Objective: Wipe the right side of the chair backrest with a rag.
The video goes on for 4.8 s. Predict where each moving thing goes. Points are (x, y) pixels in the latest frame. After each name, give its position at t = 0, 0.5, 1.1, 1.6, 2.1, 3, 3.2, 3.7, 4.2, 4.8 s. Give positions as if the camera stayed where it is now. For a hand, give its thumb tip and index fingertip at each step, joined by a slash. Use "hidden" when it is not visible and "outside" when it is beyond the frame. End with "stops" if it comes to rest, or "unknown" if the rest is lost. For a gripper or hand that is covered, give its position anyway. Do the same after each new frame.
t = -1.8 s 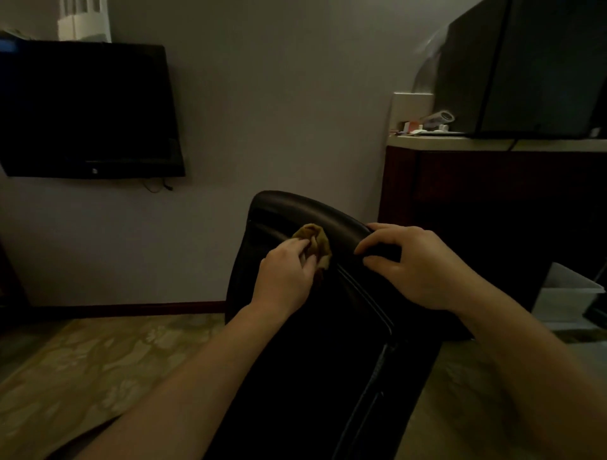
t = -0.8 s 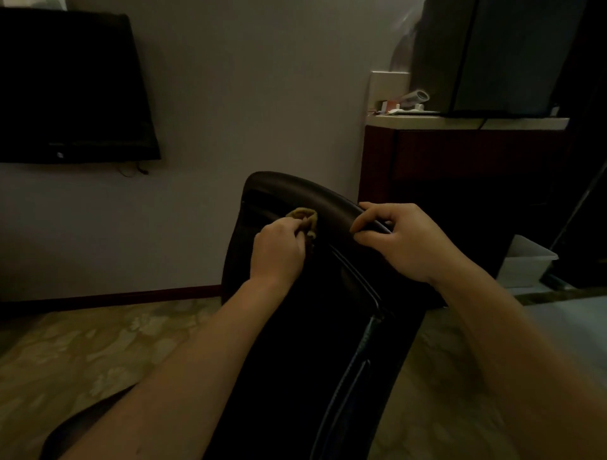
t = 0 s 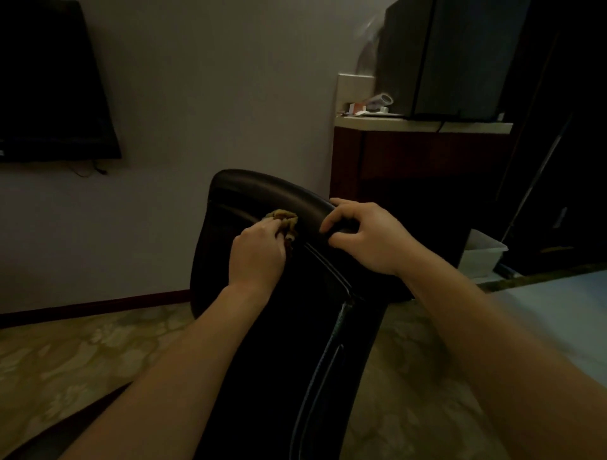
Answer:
yellow-brown rag: (284, 226) (299, 236) (295, 233) (291, 227) (295, 232) (311, 246) (308, 245) (322, 254) (311, 242) (319, 252)
black leather office chair: (275, 327) (281, 340) (284, 337) (282, 338) (279, 341) (280, 341) (280, 340) (277, 345) stops
left hand: (279, 225)/(285, 225) (298, 242)/(304, 238) (295, 239)/(300, 238) (290, 233)/(295, 234) (291, 237)/(296, 227) (307, 256)/(313, 242) (302, 251)/(309, 240) (318, 262)/(326, 254) (307, 249)/(315, 246) (314, 254)/(322, 252)
right hand: (326, 239)/(316, 231) (340, 238)/(327, 246) (347, 236)/(330, 238) (345, 239)/(333, 248) (343, 240)/(332, 250) (344, 239)/(333, 249) stops

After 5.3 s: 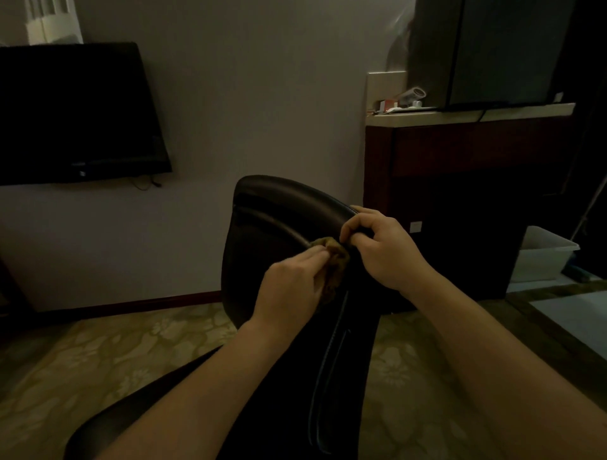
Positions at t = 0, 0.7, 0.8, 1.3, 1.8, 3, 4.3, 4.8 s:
yellow-brown rag: (333, 261) (347, 274) (342, 265) (358, 286) (351, 284) (329, 326) (336, 325) (340, 298)
black leather office chair: (283, 330) (281, 330) (280, 331) (275, 330) (274, 333) (272, 338) (266, 336) (264, 336)
left hand: (331, 264)/(336, 256) (342, 280)/(345, 265) (337, 269)/(341, 255) (357, 291)/(357, 274) (346, 293)/(348, 272) (321, 343)/(324, 322) (328, 332)/(330, 322) (333, 306)/(336, 290)
right hand: (348, 234)/(336, 242) (350, 234)/(337, 241) (350, 234)/(337, 241) (348, 230)/(337, 237) (348, 233)/(334, 237) (346, 266)/(359, 203) (350, 260)/(359, 207) (343, 279)/(360, 207)

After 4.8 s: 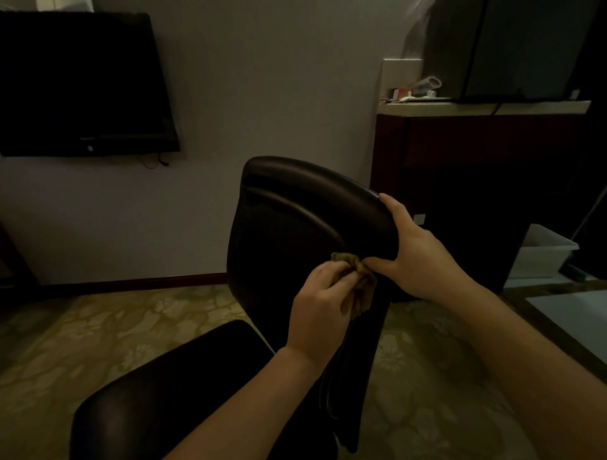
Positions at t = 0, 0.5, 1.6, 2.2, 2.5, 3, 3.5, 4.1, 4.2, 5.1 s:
yellow-brown rag: (358, 277) (337, 325) (346, 299) (339, 323) (341, 337) (342, 330) (334, 343) (332, 345) (342, 323) (338, 331)
black leather office chair: (285, 309) (286, 312) (285, 312) (285, 314) (290, 314) (288, 322) stops
left hand: (352, 284)/(354, 269) (327, 340)/(334, 320) (337, 309)/(345, 291) (331, 331)/(335, 313) (332, 344)/(335, 329) (332, 340)/(337, 318) (323, 354)/(329, 330) (321, 355)/(327, 333) (331, 335)/(337, 313) (325, 340)/(334, 322)
right hand: (363, 259)/(383, 189) (362, 260)/(383, 190) (355, 273)/(373, 255) (350, 281)/(376, 261) (350, 287)/(378, 270) (354, 292)/(365, 283) (352, 295)/(364, 285) stops

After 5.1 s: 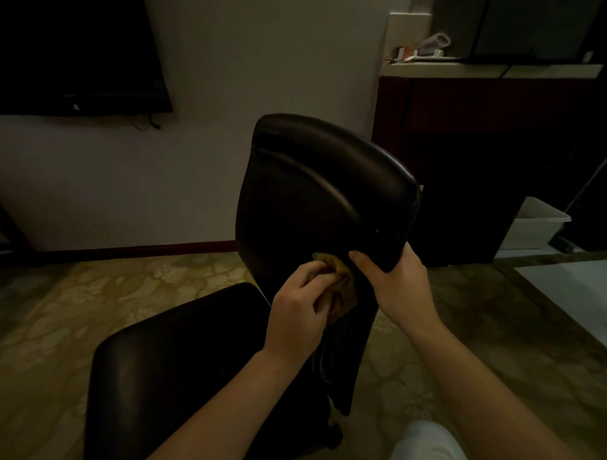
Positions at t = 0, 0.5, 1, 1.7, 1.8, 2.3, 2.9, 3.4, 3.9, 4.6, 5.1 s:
yellow-brown rag: (339, 282) (331, 292) (321, 314) (318, 320) (325, 302) (312, 334) (316, 337) (320, 335) (321, 329) (317, 340) (317, 318)
left hand: (327, 290)/(336, 273) (318, 299)/(326, 283) (312, 323)/(320, 304) (310, 326)/(319, 309) (314, 311)/(322, 294) (307, 340)/(314, 322) (314, 345)/(320, 327) (315, 341)/(319, 321) (317, 335)/(321, 317) (308, 338)/(314, 326) (308, 321)/(313, 306)
right hand: (356, 249)/(368, 235) (345, 261)/(366, 237) (343, 268)/(368, 239) (342, 273)/(367, 241) (341, 274)/(368, 240) (343, 281)/(370, 249) (342, 280)/(370, 250) (339, 288)/(370, 259) (335, 293)/(366, 271) (331, 299)/(366, 275) (330, 300)/(367, 275)

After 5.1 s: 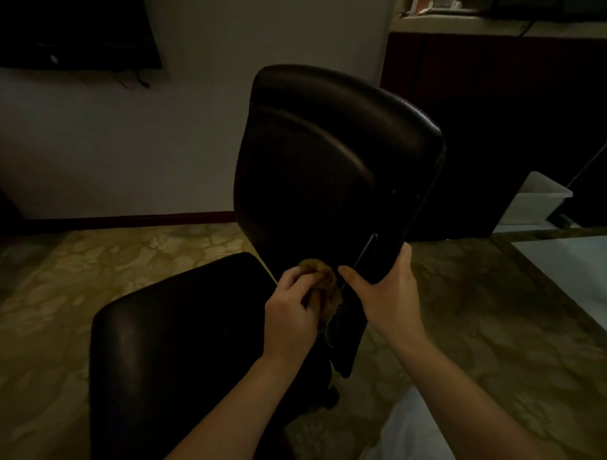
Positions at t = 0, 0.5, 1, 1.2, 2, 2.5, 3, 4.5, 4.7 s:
yellow-brown rag: (324, 285) (320, 301) (315, 329) (318, 305) (322, 319) (312, 314) (312, 335) (313, 343) (316, 357)
black leather office chair: (289, 243) (290, 246) (290, 247) (290, 246) (290, 245) (289, 247) (289, 253) (295, 261) (296, 262)
left hand: (315, 288)/(320, 273) (309, 302)/(319, 292) (302, 329)/(311, 322) (308, 309)/(317, 296) (313, 324)/(320, 311) (302, 317)/(312, 306) (303, 332)/(310, 324) (305, 343)/(311, 338) (306, 353)/(312, 355)
right hand: (339, 267)/(380, 241) (337, 270)/(379, 245) (335, 281)/(373, 261) (332, 280)/(373, 261) (333, 281)/(374, 261) (329, 295)/(367, 274) (329, 296)/(368, 275) (329, 303)/(369, 279) (328, 305)/(369, 283)

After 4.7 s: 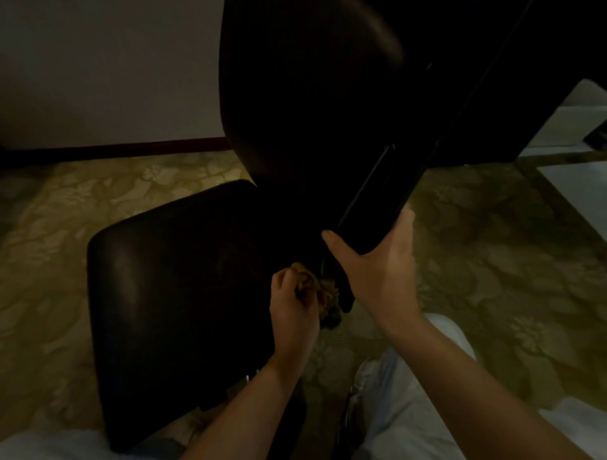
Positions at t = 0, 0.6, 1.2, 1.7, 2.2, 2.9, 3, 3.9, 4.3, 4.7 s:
yellow-brown rag: (315, 288) (303, 299) (355, 162) (355, 201) (377, 161) (365, 181) (375, 165) (356, 199) (342, 219) (337, 231)
black leather office chair: (286, 178) (290, 179) (289, 197) (291, 170) (286, 166) (284, 167) (283, 166) (277, 163) stops
left hand: (304, 285)/(311, 287) (291, 296)/(300, 288) (343, 171)/(353, 123) (355, 213)/(345, 193) (376, 166)/(373, 146) (363, 183)/(360, 160) (375, 171)/(372, 149) (353, 205)/(345, 187) (340, 220)/(331, 202) (334, 234)/(325, 221)
right hand: (326, 232)/(381, 205) (341, 235)/(374, 216) (445, 147)/(435, 96) (441, 157)/(435, 106) (436, 155)/(434, 106) (435, 151)/(434, 100) (432, 152)/(432, 103) (405, 148)/(420, 127) (383, 165)/(399, 145) (382, 159)/(404, 144)

